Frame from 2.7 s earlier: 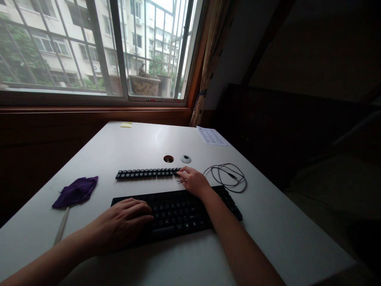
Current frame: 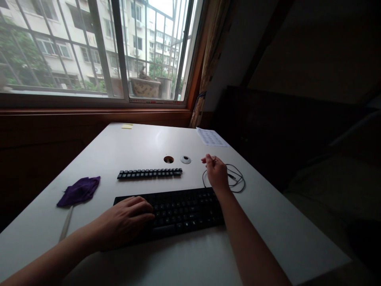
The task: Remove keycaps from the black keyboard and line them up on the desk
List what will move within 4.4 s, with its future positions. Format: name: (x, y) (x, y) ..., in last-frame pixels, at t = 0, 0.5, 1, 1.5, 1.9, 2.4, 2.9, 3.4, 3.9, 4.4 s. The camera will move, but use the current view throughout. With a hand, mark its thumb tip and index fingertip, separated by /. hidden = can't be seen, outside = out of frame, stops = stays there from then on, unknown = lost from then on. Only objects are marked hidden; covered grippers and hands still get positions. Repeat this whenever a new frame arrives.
wire keycap puller: (213, 162) (234, 172) (212, 177) (207, 179) (205, 180) (202, 182) (204, 180) (207, 180) (208, 180) (196, 184)
black keycap: hidden hidden hidden hidden hidden hidden hidden (201, 197) (201, 197) (185, 195)
left hand: (144, 222)/(157, 220) (144, 221)/(157, 219) (144, 222)/(160, 216) (144, 224)/(160, 217) (144, 223)/(160, 216) (143, 223)/(160, 217) (144, 223)/(160, 217) (145, 224)/(161, 217) (144, 223)/(160, 217) (143, 216)/(157, 206)
right hand: (208, 156)/(203, 162) (234, 162)/(228, 173) (208, 170)/(209, 182) (203, 173)/(207, 184) (201, 174)/(205, 185) (197, 177)/(203, 188) (201, 176)/(206, 185) (205, 174)/(207, 184) (205, 174)/(209, 186) (194, 177)/(198, 188)

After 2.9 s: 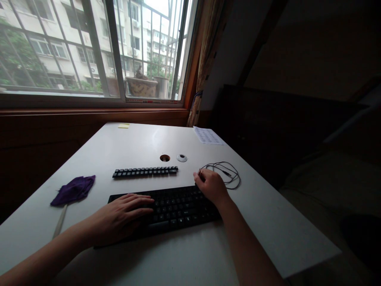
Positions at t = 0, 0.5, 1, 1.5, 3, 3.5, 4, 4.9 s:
wire keycap puller: (199, 177) (202, 177) (202, 177) (190, 181) (175, 186) (176, 186) (189, 183) (173, 195)
black keycap: hidden (196, 194) (196, 194) (180, 192) (162, 190) (161, 189) (160, 185) (163, 192)
left hand: (139, 220)/(154, 214) (139, 220)/(155, 213) (139, 220)/(154, 213) (137, 213)/(151, 203) (162, 193)/(164, 189) (162, 189)/(163, 188) (158, 183)/(160, 174) (161, 193)/(164, 175)
right hand: (196, 174)/(201, 182) (200, 171)/(202, 181) (199, 171)/(204, 183) (188, 174)/(192, 185) (177, 184)/(180, 192) (178, 183)/(181, 192) (192, 174)/(192, 184) (168, 194)/(163, 191)

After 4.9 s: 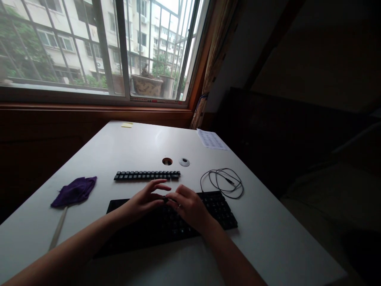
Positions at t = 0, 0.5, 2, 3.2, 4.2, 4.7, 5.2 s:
wire keycap puller: (175, 203) (195, 182) (188, 184) (188, 184) (182, 187) (182, 187) (186, 179)
black keycap: (166, 199) (186, 180) (182, 177) (181, 177) (176, 176) stops
left hand: (164, 201)/(167, 182) (166, 217)/(178, 214) stops
right hand: (171, 202)/(166, 198) (190, 181)/(188, 178) (186, 182)/(181, 177) (186, 182)/(180, 176) (180, 185)/(173, 175) (180, 185)/(173, 176) (186, 178)/(181, 173)

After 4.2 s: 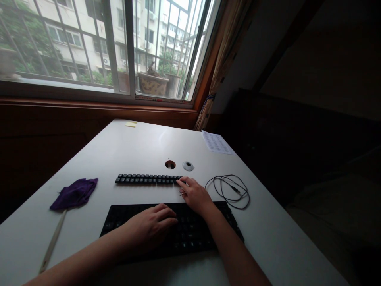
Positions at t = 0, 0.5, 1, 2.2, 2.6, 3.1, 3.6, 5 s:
wire keycap puller: (185, 194) (185, 193) (189, 185) (199, 184) (216, 186) (214, 200) (213, 200) (212, 197)
right hand: (183, 191)/(176, 181) (183, 192)/(176, 181) (190, 184)/(185, 178) (195, 179)/(189, 177) (211, 176)/(210, 191) (209, 192)/(206, 203) (210, 191)/(207, 205) (207, 192)/(207, 206)

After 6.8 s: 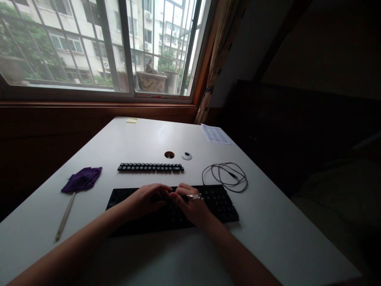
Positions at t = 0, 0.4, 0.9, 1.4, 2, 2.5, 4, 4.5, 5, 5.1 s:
wire keycap puller: (186, 197) (185, 196) (184, 196) (185, 194) (182, 192) (182, 192) (179, 197) (186, 193) (198, 166) (197, 167)
black keycap: (167, 197) (166, 199) (166, 201) (167, 199) (166, 194) (165, 193) (166, 191) (175, 191) (189, 167) (188, 168)
left hand: (165, 203)/(171, 191) (163, 204)/(170, 188) (164, 207)/(167, 198) (162, 204)/(165, 197) (161, 198)/(162, 194) (161, 197)/(164, 195) (162, 198)/(163, 192) (163, 196)/(165, 194) (165, 198)/(167, 201) (165, 199)/(167, 201)
right hand: (172, 194)/(177, 204) (173, 192)/(175, 205) (172, 194)/(174, 208) (174, 190)/(173, 204) (174, 191)/(172, 201) (176, 190)/(169, 196) (171, 199)/(168, 192) (178, 194)/(176, 188) (191, 168)/(190, 166) (190, 169)/(189, 167)

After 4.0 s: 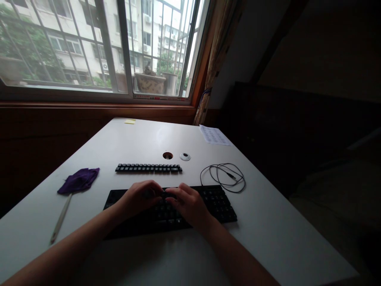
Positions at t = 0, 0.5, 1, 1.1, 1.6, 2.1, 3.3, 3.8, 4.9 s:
wire keycap puller: (177, 197) (184, 193) (197, 166) (195, 167) (193, 169) (193, 169) (189, 173) (189, 173) (191, 170)
black keycap: (164, 191) (174, 191) (188, 168) (186, 169) stops
left hand: (160, 198)/(161, 193) (161, 197)/(163, 194) (163, 199)/(165, 201) stops
right hand: (169, 200)/(166, 192) (176, 194)/(174, 189) (189, 169)/(188, 166) (188, 169)/(187, 167) (187, 171)/(186, 168) (187, 171)/(185, 169) (187, 174)/(180, 169) (186, 174)/(180, 169) (186, 171)/(184, 168)

